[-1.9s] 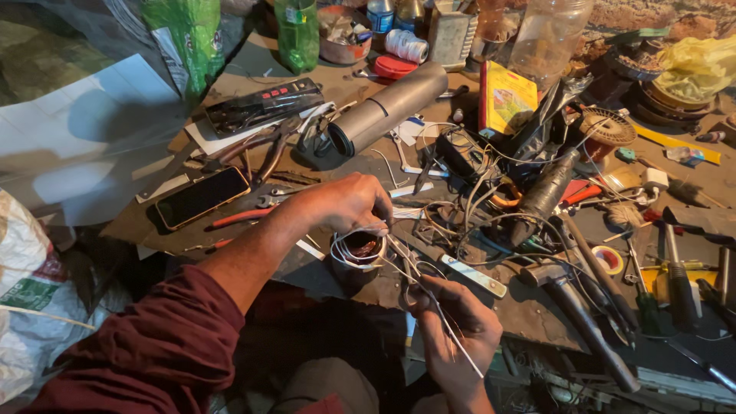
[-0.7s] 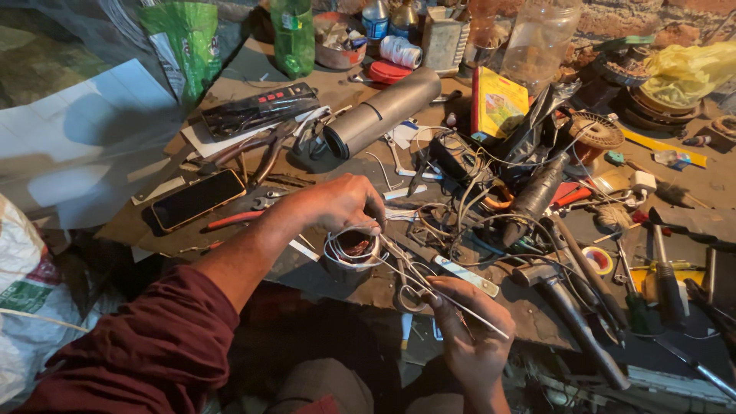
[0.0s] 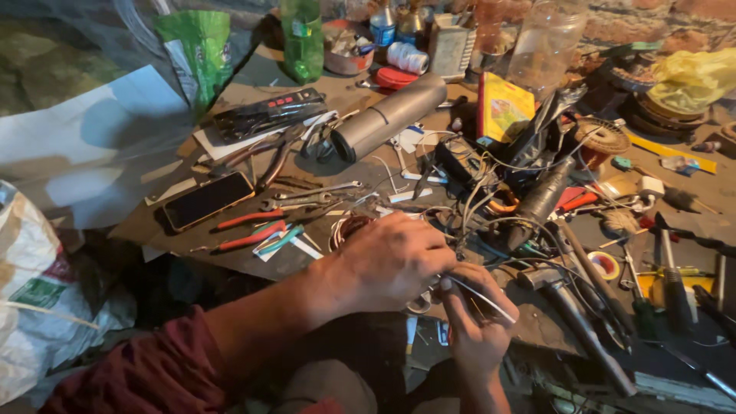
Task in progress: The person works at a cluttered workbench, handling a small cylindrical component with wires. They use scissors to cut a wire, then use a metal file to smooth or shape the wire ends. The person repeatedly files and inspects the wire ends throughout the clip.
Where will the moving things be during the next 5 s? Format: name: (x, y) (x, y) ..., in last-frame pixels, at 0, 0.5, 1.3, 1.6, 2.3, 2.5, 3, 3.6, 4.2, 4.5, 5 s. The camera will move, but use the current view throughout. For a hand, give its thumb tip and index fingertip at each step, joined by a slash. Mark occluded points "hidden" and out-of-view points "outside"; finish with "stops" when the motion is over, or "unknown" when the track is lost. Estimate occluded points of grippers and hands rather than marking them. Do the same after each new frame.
metal scissors: (419, 301) (419, 301) (412, 247) (410, 232) (405, 242) (406, 276) stops
thin white wire sleeve: (481, 297) (398, 242) (336, 201) (330, 202) (306, 214) (322, 268) (400, 287) (449, 241) (498, 194) (482, 175) (475, 125)
left hand: (439, 268)/(443, 264) (469, 237)/(461, 230) (366, 172)/(365, 166) (373, 183)/(371, 178) (276, 132)/(281, 133) (275, 173)/(283, 172) (381, 217)/(399, 210) (419, 237)/(427, 223) (414, 237)/(417, 222) (411, 238)/(416, 228) (409, 208)/(410, 198)
right hand: (445, 286)/(445, 273) (436, 284)/(438, 268) (410, 273)/(419, 286) (417, 260)/(411, 265) (426, 277)/(428, 264) (399, 320)/(394, 306) (445, 377)/(441, 361) (515, 308)/(542, 296) (446, 252)/(447, 244) (439, 220)/(440, 220) (437, 196)/(442, 194)

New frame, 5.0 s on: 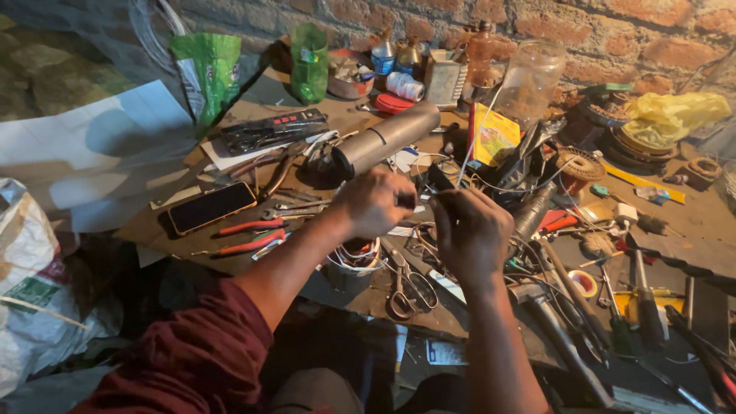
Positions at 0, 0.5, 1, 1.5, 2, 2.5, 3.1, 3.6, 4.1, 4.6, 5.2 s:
thin white wire sleeve: (475, 140) (575, 196) (578, 221) (557, 232) (606, 246) (607, 246) (522, 260) (511, 262) (493, 263) (496, 252) (488, 247)
left hand: (411, 216)/(412, 206) (411, 198)/(412, 192) (440, 163)/(438, 151) (463, 233)/(465, 223) (463, 243)/(465, 232) (463, 245)/(466, 232) (418, 230)/(427, 221) (410, 219)/(414, 212) (405, 224)/(414, 215) (393, 215)/(401, 207) (384, 219)/(398, 208)
right hand: (439, 203)/(444, 202) (554, 215)/(556, 214) (564, 250)/(588, 223) (499, 246)/(506, 235) (494, 251)/(497, 239) (479, 249)/(482, 234) (453, 235)/(452, 228) (447, 226)/(446, 217) (425, 227)/(425, 217) (418, 225)/(415, 217) (408, 222)/(407, 215)

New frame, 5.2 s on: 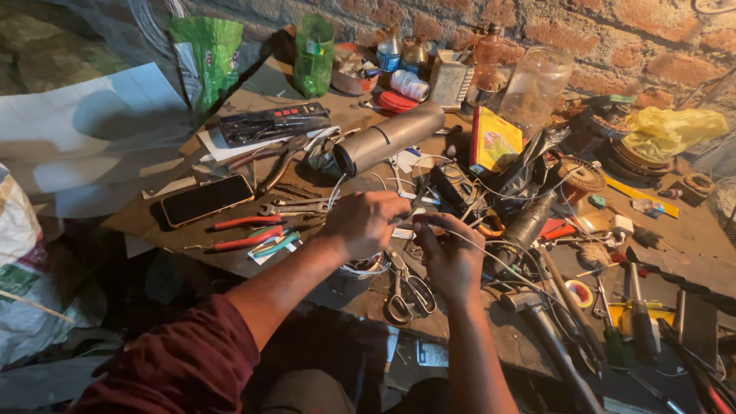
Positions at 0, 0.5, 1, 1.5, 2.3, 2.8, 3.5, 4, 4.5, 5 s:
thin white wire sleeve: (495, 256) (482, 251) (470, 248) (456, 243) (447, 236) (439, 228) (437, 225) (433, 230) hidden hidden
left hand: (391, 222)/(406, 212) (394, 219)/(397, 213) (389, 218)/(390, 213) (378, 219)/(389, 215) (373, 218)/(382, 213) (376, 223)/(388, 211) (371, 225)/(374, 223) (370, 227)/(373, 225) (469, 242)/(469, 230) (446, 211)/(444, 200)
right hand: (415, 227)/(414, 220) (413, 226)/(411, 221) (409, 226)/(404, 222) (396, 228)/(394, 223) (389, 228)/(388, 223) (395, 225)/(394, 224) (391, 229)/(391, 226) (382, 231)/(384, 231) (395, 229)/(399, 219) (393, 228)/(400, 226)

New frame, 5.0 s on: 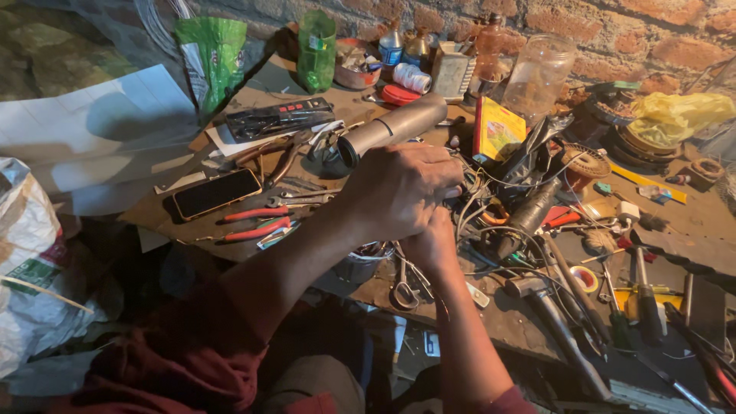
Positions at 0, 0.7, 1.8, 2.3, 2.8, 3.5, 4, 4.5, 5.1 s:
cylindrical motor stator with copper windings and white leads: (363, 259) (363, 259) (363, 259) (363, 259) (356, 240) (362, 242) (360, 237) stops
thin white wire sleeve: hidden (416, 271) (416, 271) (418, 269) (412, 246) (416, 259) (415, 253) (416, 256) (417, 236)
left hand: (447, 195)/(444, 184) (350, 286)/(348, 264) (341, 290)/(324, 258) (358, 265)/(355, 248) (365, 262)/(368, 246) (367, 266)/(371, 236) (370, 258)/(373, 235) (378, 252)/(379, 235) (370, 260)/(374, 247)
right hand: (398, 218)/(405, 215) (419, 242)/(419, 226) (395, 252)/(394, 231) (394, 268)/(399, 247) (402, 246)/(402, 244) (389, 258)/(395, 251) (392, 255)/(390, 243) (389, 239)/(388, 233) (385, 225)/(387, 228)

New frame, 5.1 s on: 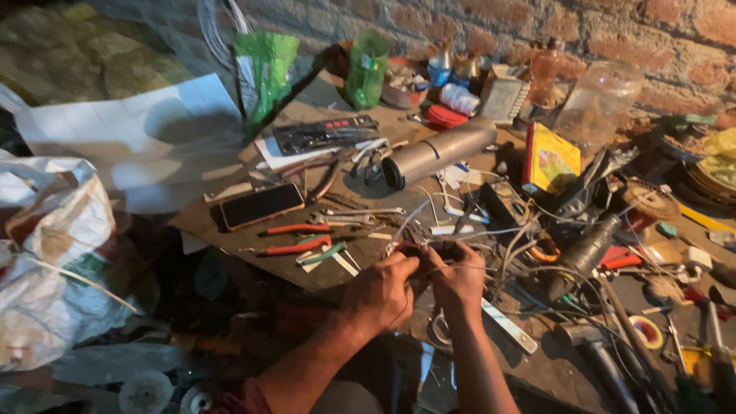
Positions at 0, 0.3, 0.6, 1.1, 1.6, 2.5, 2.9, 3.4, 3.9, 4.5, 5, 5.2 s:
thin white wire sleeve: (462, 267) (461, 271) (459, 275) (453, 283) (463, 287) (463, 287) (463, 287) (463, 287) (463, 287) (463, 287) hidden hidden
left hand: (409, 285)/(414, 272) (403, 285)/(412, 271) (412, 286)/(415, 273) (414, 274)/(413, 273) (403, 278)/(408, 255) (385, 277)/(389, 256) (402, 280)/(405, 263) (397, 276)/(397, 269) (400, 273)/(395, 269) (403, 276)/(397, 271) (455, 305)/(460, 283) (471, 313)/(479, 293)
right hand: (425, 249)/(426, 252) (424, 250)/(424, 249) (421, 251)/(421, 245) (424, 252)/(424, 243) (427, 254)/(426, 242) (436, 249)/(430, 247) (448, 265)/(438, 249) (426, 260)/(420, 245) (428, 271)/(420, 241) (425, 270)/(415, 256) (499, 314)/(505, 288) (499, 314)/(501, 301)

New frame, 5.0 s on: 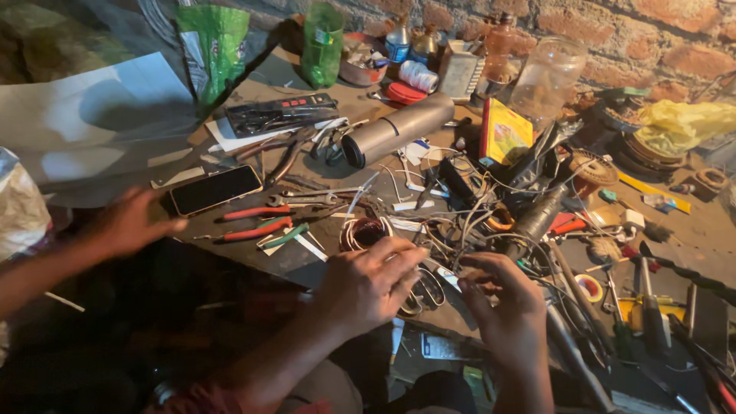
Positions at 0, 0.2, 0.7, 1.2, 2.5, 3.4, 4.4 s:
left hand: (416, 277)/(420, 256) (431, 284)/(438, 263) (412, 256)/(417, 237) (354, 260)/(348, 236) (370, 277)/(367, 238) (359, 265)/(367, 223) (305, 238)/(299, 205)
right hand: (458, 282)/(463, 257) (457, 282)/(458, 270) (559, 269)/(557, 270) (395, 277)/(396, 271) (405, 269)/(409, 245) (366, 299)/(398, 234) (414, 379)/(409, 374)

